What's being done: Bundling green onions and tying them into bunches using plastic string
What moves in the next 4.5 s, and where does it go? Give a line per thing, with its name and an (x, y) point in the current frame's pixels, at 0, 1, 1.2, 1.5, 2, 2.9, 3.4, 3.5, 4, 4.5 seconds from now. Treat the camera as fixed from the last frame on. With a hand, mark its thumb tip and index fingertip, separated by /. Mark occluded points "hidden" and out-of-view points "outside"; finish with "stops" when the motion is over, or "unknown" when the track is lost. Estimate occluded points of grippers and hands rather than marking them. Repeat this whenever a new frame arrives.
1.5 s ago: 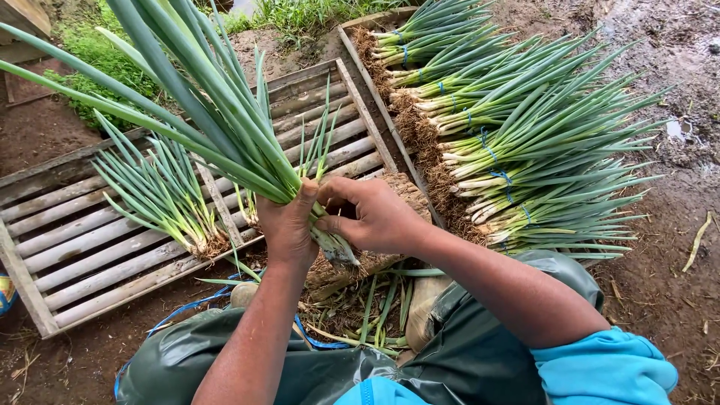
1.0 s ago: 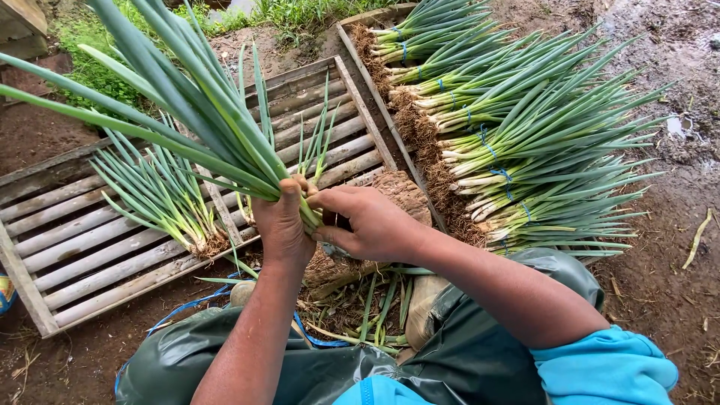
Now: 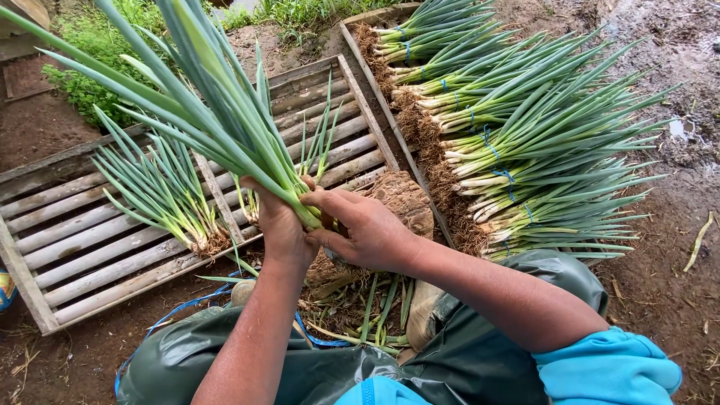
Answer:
large bunch of green onions: (238, 137) (168, 160) (174, 155) (164, 161) (159, 164) (170, 167) (167, 160) (175, 154) (226, 147) (224, 143)
left hand: (249, 176)/(289, 166) (249, 158)/(224, 159) (258, 167)/(225, 161) (249, 162)/(217, 170) (245, 161)/(211, 175) (250, 164)/(211, 177) (250, 163)/(214, 159) (263, 163)/(226, 155) (302, 180)/(277, 167) (311, 178)/(298, 179)
right hand: (307, 233)/(296, 197) (318, 239)/(323, 228) (324, 235)/(329, 228) (326, 230)/(327, 226) (359, 238)/(351, 219) (345, 233)/(354, 235) (342, 253)/(335, 189) (333, 257)/(323, 181) (326, 242)/(329, 212) (307, 262)/(315, 201)

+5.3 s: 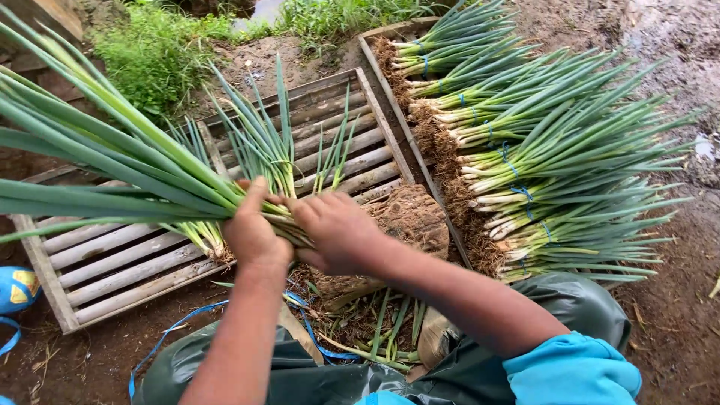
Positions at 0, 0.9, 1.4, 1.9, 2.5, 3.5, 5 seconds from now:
large bunch of green onions: (174, 180) (120, 160) (119, 157) (110, 152) (126, 156) (164, 158) (274, 179)
small sprig of green onions: (333, 160) (333, 160) (335, 158) (335, 155) (342, 164) (352, 195) (344, 132)
left hand: (264, 179)/(250, 183) (195, 180)/(180, 175) (195, 175)/(183, 172) (197, 178)/(181, 175) (200, 168)/(185, 172) (243, 167)/(227, 167) (312, 207)/(338, 212)
right hand: (291, 248)/(296, 211) (296, 220)/(303, 211) (316, 199)/(333, 191) (320, 202)/(330, 207) (367, 195)/(365, 181) (368, 243)/(377, 216) (386, 201)/(388, 184)

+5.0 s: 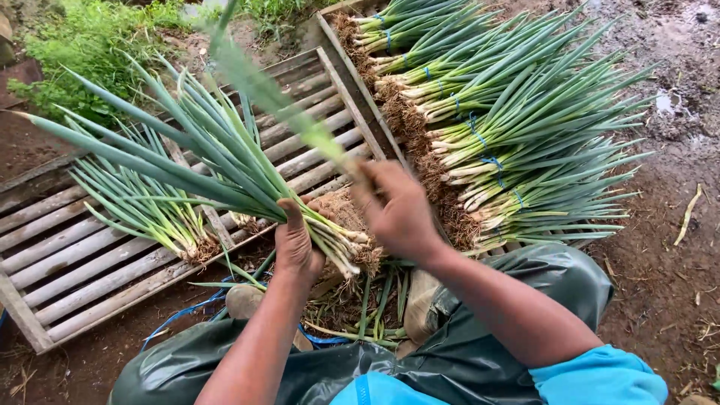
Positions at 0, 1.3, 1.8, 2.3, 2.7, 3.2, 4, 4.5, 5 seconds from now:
large bunch of green onions: (236, 174) (201, 181) (197, 182) (143, 196) (182, 172) (170, 172) (170, 173) (164, 197) (166, 187)
left hand: (279, 200)/(309, 202) (289, 186)/(273, 184) (285, 184)/(260, 183) (228, 189)/(203, 183) (269, 191)/(248, 170) (256, 187)/(231, 170) (252, 184)/(229, 173) (245, 187)/(223, 189) (251, 185)/(222, 186)
right hand: (351, 186)/(352, 169) (331, 239)/(335, 227) (333, 237)/(337, 237) (350, 235)/(366, 240) (338, 235)/(322, 207) (356, 258)/(363, 258) (347, 242)/(361, 226) (320, 274)/(344, 250) (340, 290)/(349, 283)

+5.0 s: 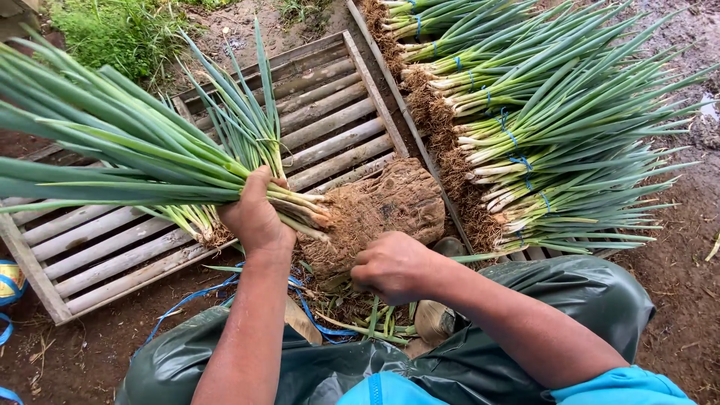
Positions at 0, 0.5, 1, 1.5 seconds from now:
large bunch of green onions: (186, 169) (264, 146) (263, 144) (246, 148)
left hand: (272, 171)/(241, 171) (340, 190)/(331, 183) (347, 191)/(329, 174) (336, 200)/(321, 166)
right hand: (356, 286)/(366, 279) (332, 253)/(343, 191) (340, 244)/(342, 189) (322, 253)/(326, 181)

